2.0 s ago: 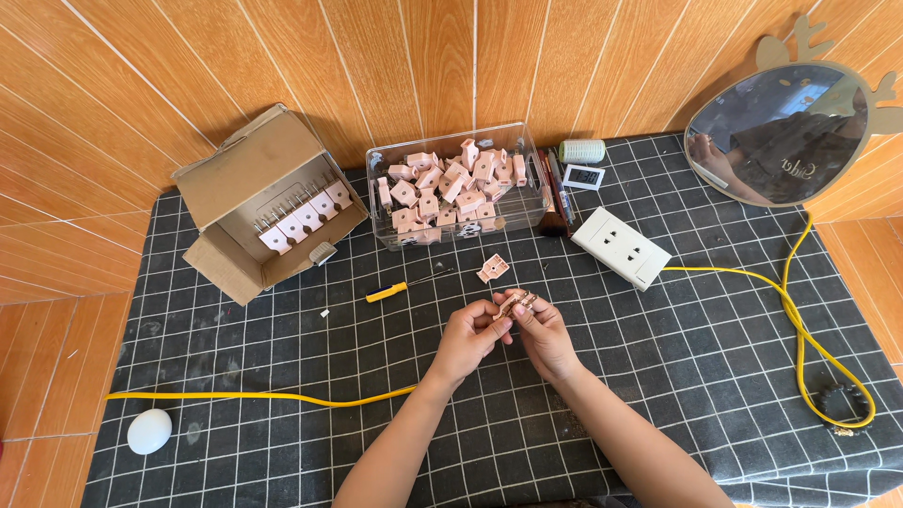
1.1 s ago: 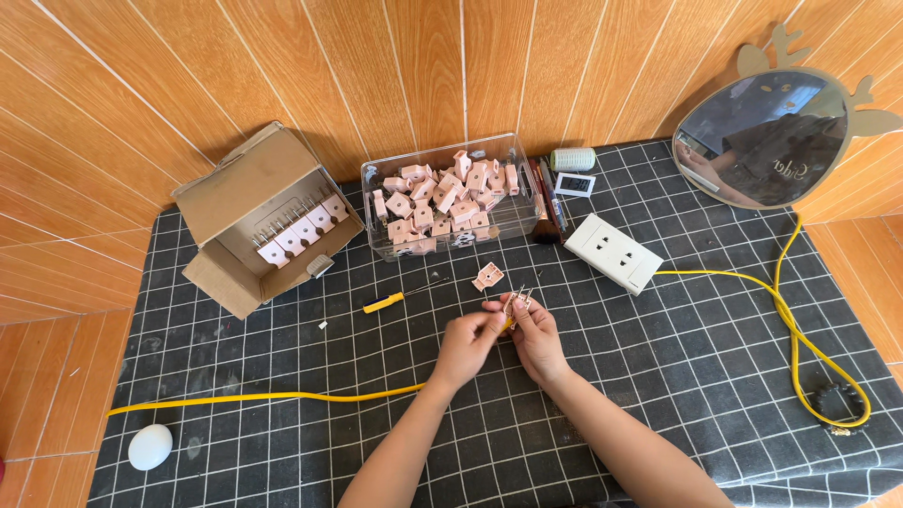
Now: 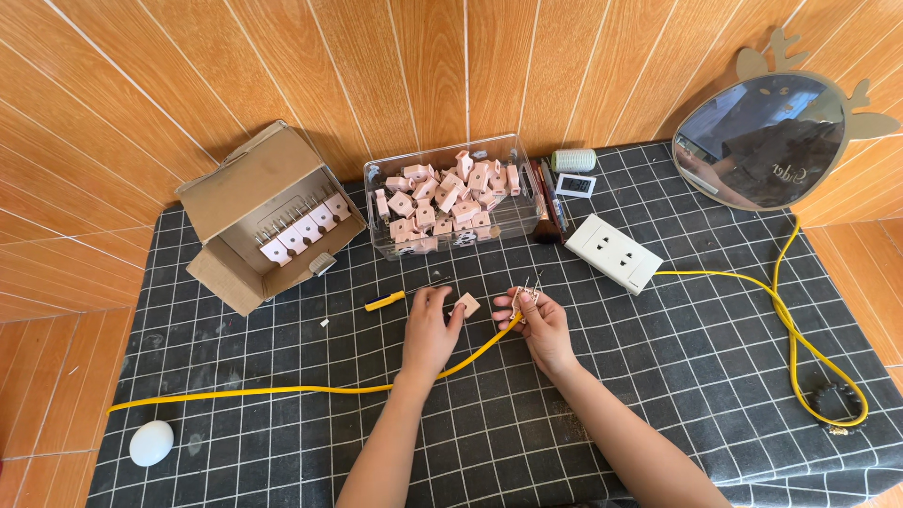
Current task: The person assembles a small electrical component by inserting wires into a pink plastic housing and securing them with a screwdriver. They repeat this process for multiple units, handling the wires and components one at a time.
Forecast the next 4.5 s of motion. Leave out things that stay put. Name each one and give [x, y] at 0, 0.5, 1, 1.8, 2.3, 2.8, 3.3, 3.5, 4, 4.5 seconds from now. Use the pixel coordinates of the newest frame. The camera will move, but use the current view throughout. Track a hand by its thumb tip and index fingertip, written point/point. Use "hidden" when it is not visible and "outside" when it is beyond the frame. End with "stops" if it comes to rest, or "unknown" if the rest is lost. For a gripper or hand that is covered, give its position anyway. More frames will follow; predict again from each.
pink plug body with metal prongs: [525, 301] [517, 303] [506, 321] [501, 315] [493, 331] [487, 345] [486, 348] [486, 348] [489, 344] [487, 340]
pink plug cover: [467, 305] [469, 320] [503, 321] [500, 314] [493, 331] [487, 345] [486, 348] [486, 348] [489, 344] [487, 339]
yellow cable: [303, 388] [302, 397] [297, 404] [296, 405] [296, 417] [296, 428] stops
tiny metal screw: [540, 277] [540, 277] [540, 277] [540, 277] [540, 277] [540, 277] [539, 276] [538, 275] [492, 330] [486, 335]
left hand: [460, 306]/[450, 290] [473, 337]/[478, 306] [509, 341]/[508, 319] [497, 339]/[503, 319] [492, 321]/[476, 327] [494, 325]/[480, 354] [496, 326]/[484, 354] [495, 326]/[484, 353] [491, 315]/[481, 349] [488, 310]/[481, 345]
right hand: [524, 292]/[508, 291] [513, 296]/[499, 296] [499, 314]/[489, 308] [494, 328]/[483, 302] [481, 344]/[488, 291] [489, 354]/[486, 291] [535, 284]/[542, 273] [540, 275]/[546, 274] [493, 328]/[490, 328] [489, 333]/[488, 330]

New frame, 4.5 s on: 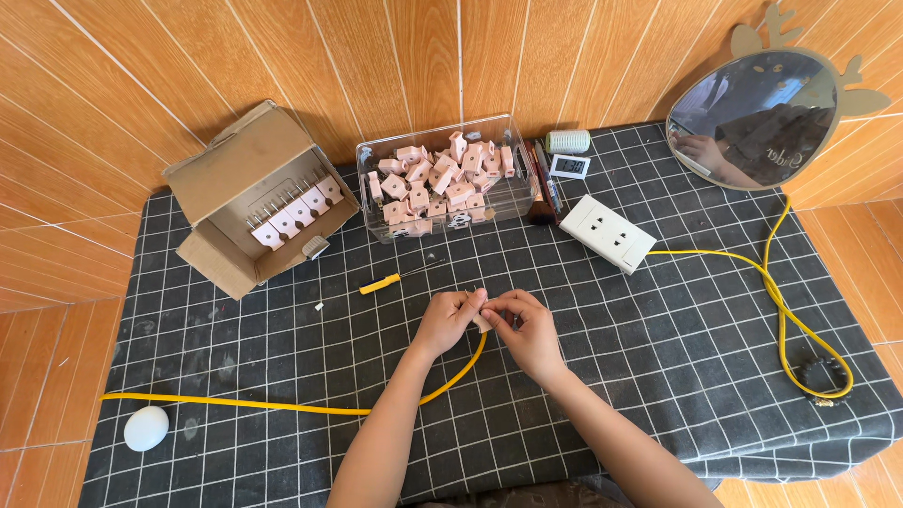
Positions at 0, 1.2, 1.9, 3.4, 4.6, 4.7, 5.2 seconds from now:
pink plug body with metal prongs: [483, 319] [480, 322] [470, 308] [532, 255] [524, 261] stops
pink plug cover: [483, 319] [480, 322] [470, 308] [531, 255] [522, 261] stops
yellow cable: [289, 406] [288, 413] [290, 403] [312, 351] [309, 355] stops
yellow-handled screwdriver: [389, 281] [389, 281] [389, 281] [470, 295] stops
tiny metal screw: [483, 313] hidden [468, 308] [529, 260] [518, 260] stops
left hand: [483, 290]/[477, 325] [481, 291]/[485, 322] [472, 286]/[468, 317] [474, 298]/[474, 287] [471, 293]/[472, 287] [467, 296]/[477, 290] [465, 291]/[468, 276]
right hand: [485, 312]/[484, 309] [475, 313]/[472, 308] [458, 314]/[455, 320] [524, 261]/[521, 253] [518, 271]/[523, 256] stops

